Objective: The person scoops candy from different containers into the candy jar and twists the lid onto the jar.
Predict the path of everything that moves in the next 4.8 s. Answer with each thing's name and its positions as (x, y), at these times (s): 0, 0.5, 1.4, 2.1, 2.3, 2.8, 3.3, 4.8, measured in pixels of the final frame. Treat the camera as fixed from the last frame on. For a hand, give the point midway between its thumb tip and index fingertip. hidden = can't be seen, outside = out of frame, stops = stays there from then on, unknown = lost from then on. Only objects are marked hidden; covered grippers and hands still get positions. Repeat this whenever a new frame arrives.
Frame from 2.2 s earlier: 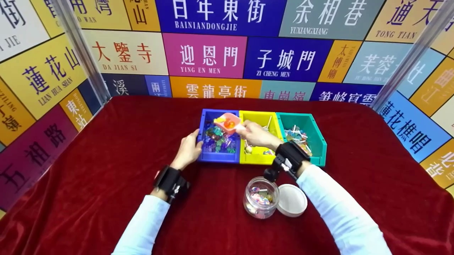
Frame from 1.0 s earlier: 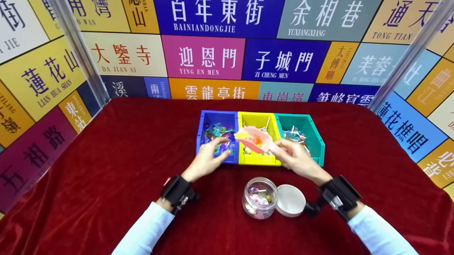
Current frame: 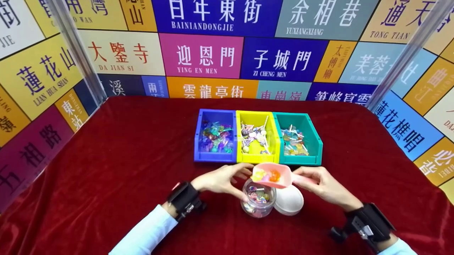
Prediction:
pink plastic scoop: (275, 175) (281, 182) (282, 181) (282, 180) (281, 181) (278, 170) (278, 150) (259, 146)
left hand: (255, 179) (260, 188) (261, 188) (261, 188) (260, 188) (257, 182) (235, 145) (202, 135)
right hand: (295, 177) (302, 181) (302, 181) (303, 180) (302, 179) (299, 170) (293, 152) (274, 143)

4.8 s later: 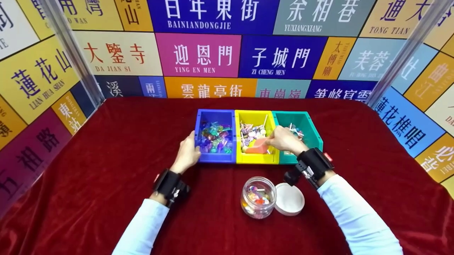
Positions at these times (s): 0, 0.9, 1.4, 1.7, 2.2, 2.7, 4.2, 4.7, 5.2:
pink plastic scoop: (259, 146) (258, 143) (252, 139) (253, 135) (254, 133) (253, 132) (256, 129) (261, 129) (269, 134)
left hand: (200, 135) (200, 135) (200, 136) (200, 135) (200, 136) (201, 136) (201, 135) (203, 134) (218, 132)
right hand: (274, 143) (272, 138) (264, 138) (258, 136) (261, 136) (262, 136) (265, 134) (272, 135) (283, 141)

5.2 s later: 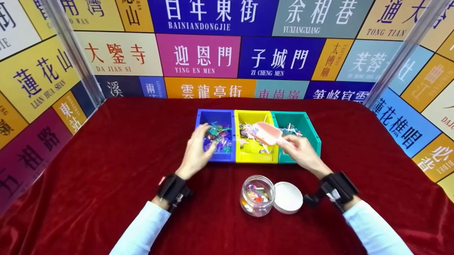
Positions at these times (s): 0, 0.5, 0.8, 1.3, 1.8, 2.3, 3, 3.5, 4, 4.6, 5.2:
pink plastic scoop: (268, 133) (277, 151) (276, 163) (277, 177) (279, 179) (279, 178) (279, 179) (281, 170) (299, 138) stops
left hand: (217, 131) (243, 149) (251, 166) (258, 182) (259, 187) (259, 187) (260, 188) (260, 188) (239, 158) (201, 135) (200, 136)
right hand: (282, 140) (295, 157) (297, 168) (296, 177) (300, 178) (298, 178) (298, 178) (302, 171) (315, 142) (317, 139) (315, 138)

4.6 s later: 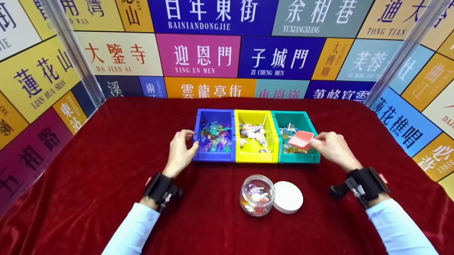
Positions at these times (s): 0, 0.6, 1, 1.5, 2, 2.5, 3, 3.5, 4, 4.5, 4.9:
pink plastic scoop: (302, 140) (302, 139) (296, 137) (292, 136) (296, 141) (294, 143) (290, 138) (289, 135) (290, 133) (291, 131) (293, 130)
right hand: (317, 139) (315, 138) (307, 136) (304, 136) (308, 136) (308, 137) (301, 137) (298, 139) (298, 138) (298, 135) (302, 136)

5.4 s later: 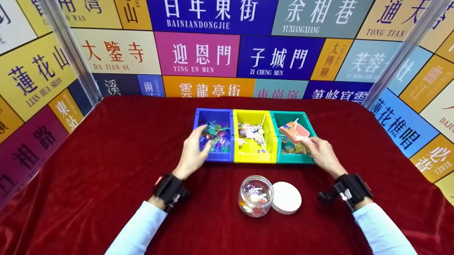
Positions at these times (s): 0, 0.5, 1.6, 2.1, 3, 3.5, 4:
pink plastic scoop: (297, 132) (299, 135) (281, 172) (280, 179) stops
left hand: (213, 130) (236, 147) (257, 187) (259, 188) (258, 189) (259, 189) (256, 183)
right hand: (306, 139) (311, 144) (300, 173) (300, 178) stops

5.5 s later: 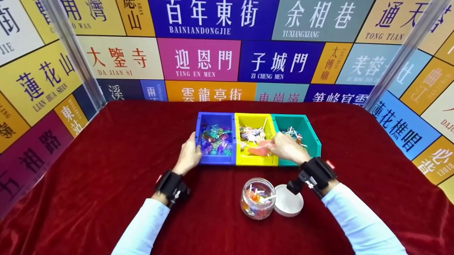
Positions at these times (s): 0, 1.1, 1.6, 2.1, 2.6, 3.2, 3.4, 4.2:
pink plastic scoop: (260, 149) (255, 144) (257, 143) (257, 139) (257, 136) (257, 135) stops
right hand: (276, 146) (267, 141) (270, 139) (269, 137) (267, 137) (261, 135) stops

